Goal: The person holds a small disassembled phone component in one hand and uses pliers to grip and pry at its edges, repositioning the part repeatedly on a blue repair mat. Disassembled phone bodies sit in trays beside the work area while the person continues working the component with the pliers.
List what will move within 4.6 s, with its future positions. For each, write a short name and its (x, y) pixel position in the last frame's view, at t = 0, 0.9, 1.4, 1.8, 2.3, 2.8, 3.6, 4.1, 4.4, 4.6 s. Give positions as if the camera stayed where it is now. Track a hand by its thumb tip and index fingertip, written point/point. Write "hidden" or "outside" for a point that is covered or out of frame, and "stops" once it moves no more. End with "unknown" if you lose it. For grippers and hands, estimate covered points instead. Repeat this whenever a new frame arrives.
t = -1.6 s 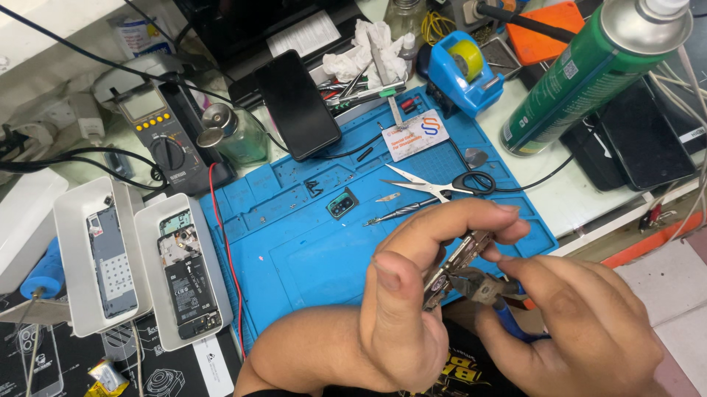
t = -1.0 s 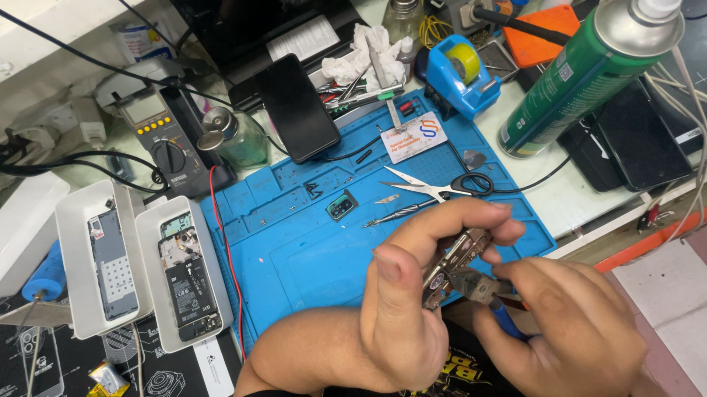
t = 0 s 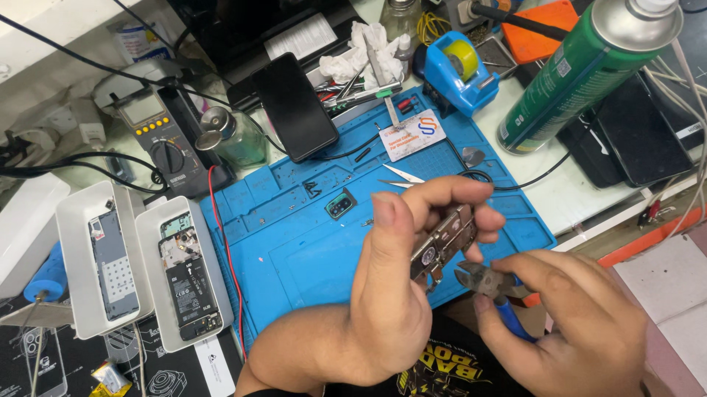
small phone circuit board: (444, 241) (452, 242) (467, 251) (451, 248) (459, 246) (470, 246) (468, 254) (469, 256) (475, 256) (477, 257)
left hand: (369, 202)/(477, 191) (385, 221)/(482, 202) (416, 212)/(509, 224) (371, 208)/(491, 202) (399, 224)/(492, 204) (419, 251)/(498, 200) (405, 260)/(494, 212) (402, 254)/(495, 213) (422, 261)/(506, 215) (421, 259)/(506, 214)
right hand: (486, 291)/(507, 257) (478, 282)/(500, 256) (498, 289)/(517, 260) (496, 283)/(520, 252) (483, 287)/(507, 258) (486, 290)/(507, 262) (481, 292)/(508, 264) (484, 293)/(510, 264) (492, 297)/(517, 264) (494, 297)/(518, 267)

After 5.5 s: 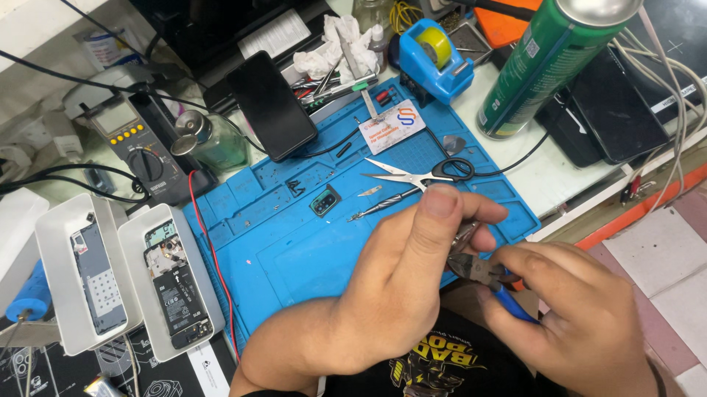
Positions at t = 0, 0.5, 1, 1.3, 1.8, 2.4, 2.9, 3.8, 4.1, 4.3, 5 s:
small phone circuit board: (464, 238) (444, 238) (455, 231) (461, 236) (466, 230) (462, 237) (445, 231) (462, 227) (468, 229) (469, 235) (471, 242)
blue-handled cutting pliers: (494, 279) (489, 272) (491, 271) (497, 275) (499, 273) (509, 273) (488, 263) (496, 267) (500, 268) (503, 274) (512, 277)
left hand: (436, 197)/(499, 222) (371, 177)/(489, 198) (398, 185)/(492, 196) (416, 190)/(500, 210) (439, 182)/(503, 218) (440, 163)/(502, 225) (377, 156)/(490, 194) (416, 178)/(499, 195) (443, 177)/(504, 214) (452, 181)/(506, 224) (448, 164)/(515, 230)
right hand: (485, 291)/(501, 254) (479, 270)/(504, 241) (485, 272)/(503, 245) (491, 278)/(510, 251) (498, 285)/(517, 250) (504, 296)/(517, 256) (487, 260)/(506, 232) (490, 270)/(509, 241) (492, 281)/(508, 245) (497, 289)/(504, 251) (515, 308)/(515, 265)

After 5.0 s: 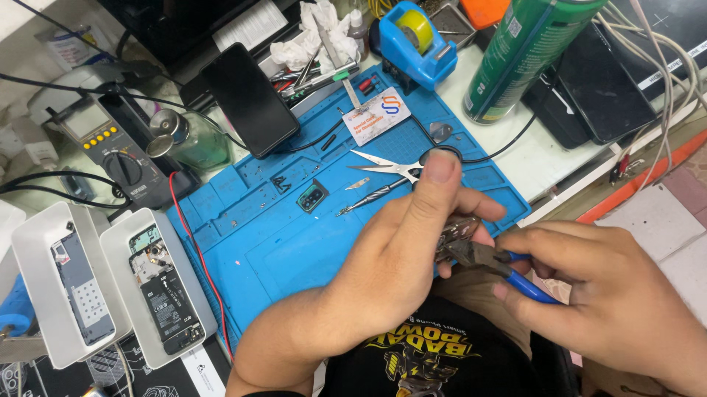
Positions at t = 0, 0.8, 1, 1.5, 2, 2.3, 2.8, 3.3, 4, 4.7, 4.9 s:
small phone circuit board: (454, 235) (429, 237) (426, 233) (427, 243) (429, 239) (430, 238) (430, 234) (432, 234) (443, 240) (432, 233) (429, 232)
blue-handled cutting pliers: (500, 266) (497, 268) (487, 266) (488, 277) (487, 272) (482, 268) (480, 266) (480, 265) (490, 274) (499, 265) (500, 266)
left hand: (425, 155)/(500, 220) (339, 164)/(484, 192) (336, 163)/(482, 192) (326, 175)/(487, 194) (306, 183)/(481, 197) (311, 185)/(482, 187) (333, 215)/(474, 190) (342, 221)/(474, 188) (383, 167)/(489, 212) (328, 156)/(488, 195) (312, 159)/(484, 194)
right hand: (504, 297)/(504, 253) (480, 284)/(496, 240) (474, 283)/(490, 234) (471, 286)/(493, 239) (472, 284)/(497, 242) (470, 280)/(489, 234) (470, 272)/(488, 238) (470, 267)/(486, 240) (480, 295)/(480, 240) (492, 279)/(509, 234) (494, 267)/(514, 227)

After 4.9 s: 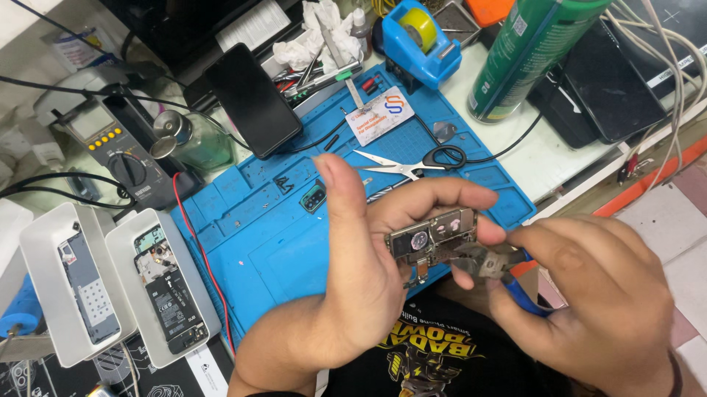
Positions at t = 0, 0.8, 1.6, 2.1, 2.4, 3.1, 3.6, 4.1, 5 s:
small phone circuit board: (432, 238) (434, 240) (447, 251) (442, 245) (426, 216) (425, 239) (435, 250) (438, 258) (434, 259)
blue-handled cutting pliers: (504, 271) (494, 262) (517, 272) (531, 257) (523, 234) (517, 256) (518, 267) (528, 280) (522, 276)
left hand: (313, 165)/(488, 199) (332, 172)/(488, 202) (388, 152)/(501, 227) (378, 142)/(498, 214) (357, 114)/(482, 190) (319, 138)/(496, 217) (317, 152)/(507, 226) (313, 170)/(512, 235) (312, 172)/(507, 235)
right hand: (498, 272)/(519, 233) (491, 269)/(512, 230) (517, 305)/(492, 264) (516, 292)/(512, 234) (503, 270)/(512, 216) (510, 261)/(531, 204) (518, 273)/(538, 215) (507, 290)/(546, 226) (508, 285)/(544, 225)

